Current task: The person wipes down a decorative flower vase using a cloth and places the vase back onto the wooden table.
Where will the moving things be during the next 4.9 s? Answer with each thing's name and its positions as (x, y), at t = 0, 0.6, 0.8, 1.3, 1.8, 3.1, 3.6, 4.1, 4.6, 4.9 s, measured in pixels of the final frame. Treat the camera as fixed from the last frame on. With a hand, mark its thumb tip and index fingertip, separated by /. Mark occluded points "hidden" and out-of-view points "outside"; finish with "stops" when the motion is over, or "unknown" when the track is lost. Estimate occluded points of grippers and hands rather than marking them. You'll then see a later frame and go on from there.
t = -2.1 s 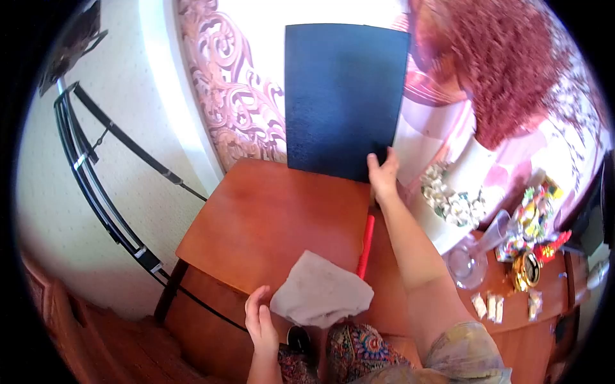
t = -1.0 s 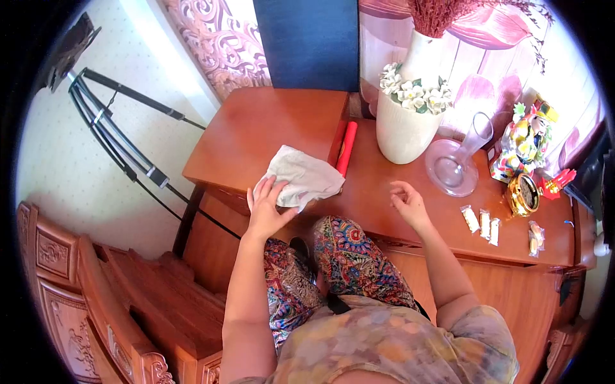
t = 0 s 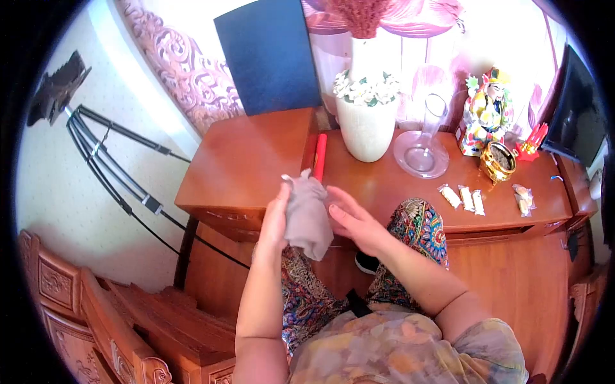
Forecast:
grey cloth with pink stripes: (307, 216) (355, 202) (360, 200) (358, 233) (402, 194) (419, 191) (435, 189) (390, 104) (390, 99) (385, 108)
white floral vase with dried red flowers: (367, 102) (367, 102) (367, 102) (367, 102) (367, 102) (371, 122) (374, 138) stops
left hand: (283, 183)/(306, 184) (329, 158)/(343, 167) (312, 160)/(331, 166) (402, 196)/(382, 199) (362, 82)/(340, 69) (384, 64)/(365, 54) (386, 78)/(367, 66) (390, 83)/(363, 65) (388, 86)/(355, 58) (392, 87)/(358, 60)
right hand: (331, 208)/(329, 192) (409, 201)/(387, 186) (420, 193)/(397, 177) (393, 192)/(365, 196) (441, 179)/(416, 175) (456, 185)/(437, 176) (469, 184)/(449, 172) (408, 81)/(391, 86) (378, 53)/(360, 65) (397, 60)/(374, 69)

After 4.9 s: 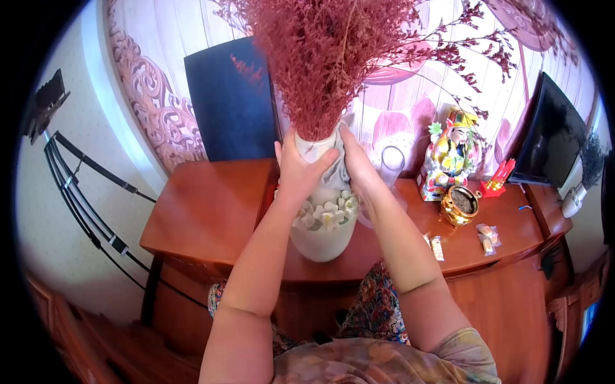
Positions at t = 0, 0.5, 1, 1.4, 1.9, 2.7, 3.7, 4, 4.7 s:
grey cloth with pink stripes: (335, 169) (340, 166) (343, 179) (404, 173) (282, 257) (290, 172) (257, 162) (227, 190) (268, 218)
white floral vase with dried red flowers: (323, 205) (314, 207) (310, 206) (316, 208) (316, 208) (322, 201) (317, 202) stops
left hand: (336, 155)/(305, 124) (325, 150)/(302, 125) (308, 135)/(302, 124) (280, 152)/(286, 142) (258, 235)/(282, 209) (298, 160)/(286, 151) (269, 152)/(262, 148) (250, 183)/(246, 187) (286, 216)/(265, 191)
right hand: (344, 125)/(323, 132) (333, 171)/(330, 170) (328, 206)/(342, 177) (437, 164)/(414, 149) (312, 267)/(306, 226) (352, 164)/(334, 153) (350, 165)/(334, 149) (348, 165)/(336, 151) (352, 191)/(360, 161)

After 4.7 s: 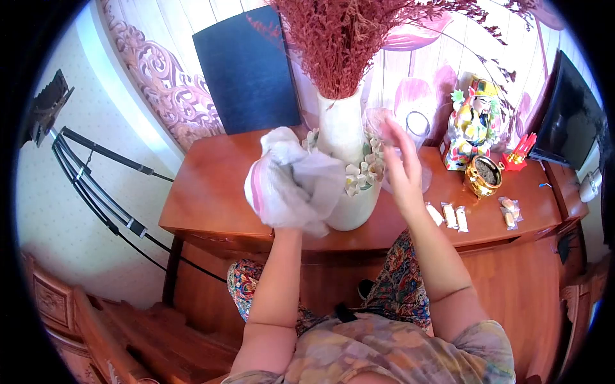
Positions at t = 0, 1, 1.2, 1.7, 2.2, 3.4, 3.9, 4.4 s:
grey cloth with pink stripes: (293, 184) (344, 171) (350, 175) (355, 172) (399, 143) (386, 154) (390, 146) (387, 160)
white floral vase with dried red flowers: (346, 163) (331, 170) (333, 169) (335, 172) (341, 172) (350, 168) stops
left hand: (312, 182)/(290, 156) (350, 118)/(337, 95) (357, 120)/(340, 99) (358, 122)/(339, 101) stops
right hand: (383, 152)/(389, 122) (357, 183)/(341, 159) (370, 177)/(353, 158) (378, 171)/(357, 158) (420, 123)/(408, 113) (389, 145)/(388, 132) (383, 105)/(379, 104) (379, 130)/(379, 124)

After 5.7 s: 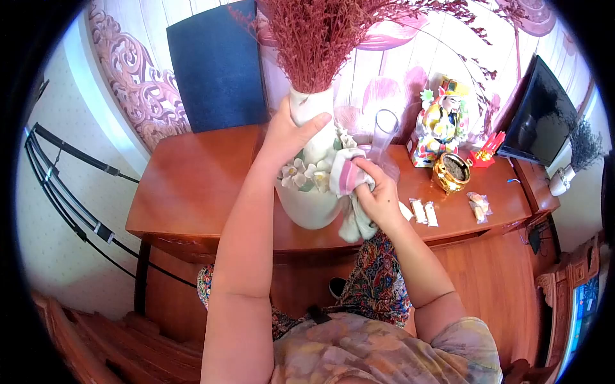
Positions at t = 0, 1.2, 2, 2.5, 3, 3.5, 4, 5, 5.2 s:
grey cloth with pink stripes: (351, 187) (342, 199) (321, 183) (332, 187) (359, 207) (355, 208) (314, 239) (262, 183) (275, 169)
white floral vase with dried red flowers: (312, 167) (311, 166) (309, 163) (309, 164) (312, 169) (310, 165) (308, 155) (311, 164) (312, 162)
left hand: (328, 117)/(307, 97) (327, 115)/(308, 97) (330, 116)/(309, 96) (328, 118)/(306, 97) (330, 117)/(306, 97) (323, 109)/(306, 95) (302, 243)/(305, 237) (270, 186)/(262, 175) (285, 176)/(264, 158)
right hand: (365, 175)/(357, 163) (352, 202)/(349, 173) (332, 207)/(326, 184) (342, 209)/(335, 178) (373, 187)/(371, 168) (391, 184)/(356, 176) (332, 221)/(311, 217) (296, 118)/(306, 89) (299, 119)/(308, 92)

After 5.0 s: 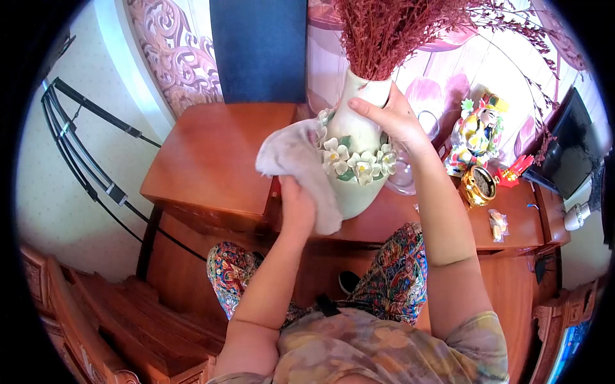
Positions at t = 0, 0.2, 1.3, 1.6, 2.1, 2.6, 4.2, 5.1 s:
grey cloth with pink stripes: (300, 165) (317, 153) (331, 168) (330, 176) (332, 182) (360, 178) (317, 121) (316, 124)
left hand: (308, 169)/(300, 156) (326, 162)/(307, 139) (329, 180)/(330, 154) (324, 178)/(326, 158) (340, 192)/(337, 170) (353, 193)/(362, 179) (310, 119)/(316, 117) (331, 101)/(337, 105)

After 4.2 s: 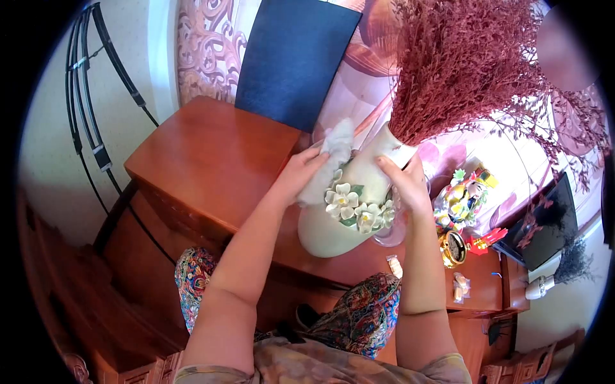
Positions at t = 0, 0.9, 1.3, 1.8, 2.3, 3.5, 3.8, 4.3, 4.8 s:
grey cloth with pink stripes: (329, 158) (326, 161) (323, 159) (325, 164) (338, 155) (304, 192) (297, 212) (306, 199) (298, 207)
left hand: (324, 156)/(328, 154) (348, 144)/(350, 149) (320, 146)/(327, 146) (317, 168)/(319, 162) (353, 142)/(355, 148) (299, 203)/(313, 194) (306, 213)/(304, 206) (294, 194)/(308, 193) (302, 196)/(312, 187)
right hand: (377, 160)/(388, 139) (382, 163)/(391, 141) (381, 164)/(391, 141) (381, 163)/(391, 141) (379, 163)/(389, 139) (380, 162)/(389, 141) (377, 160)/(386, 139) (390, 161)/(394, 141) (392, 167)/(389, 141)

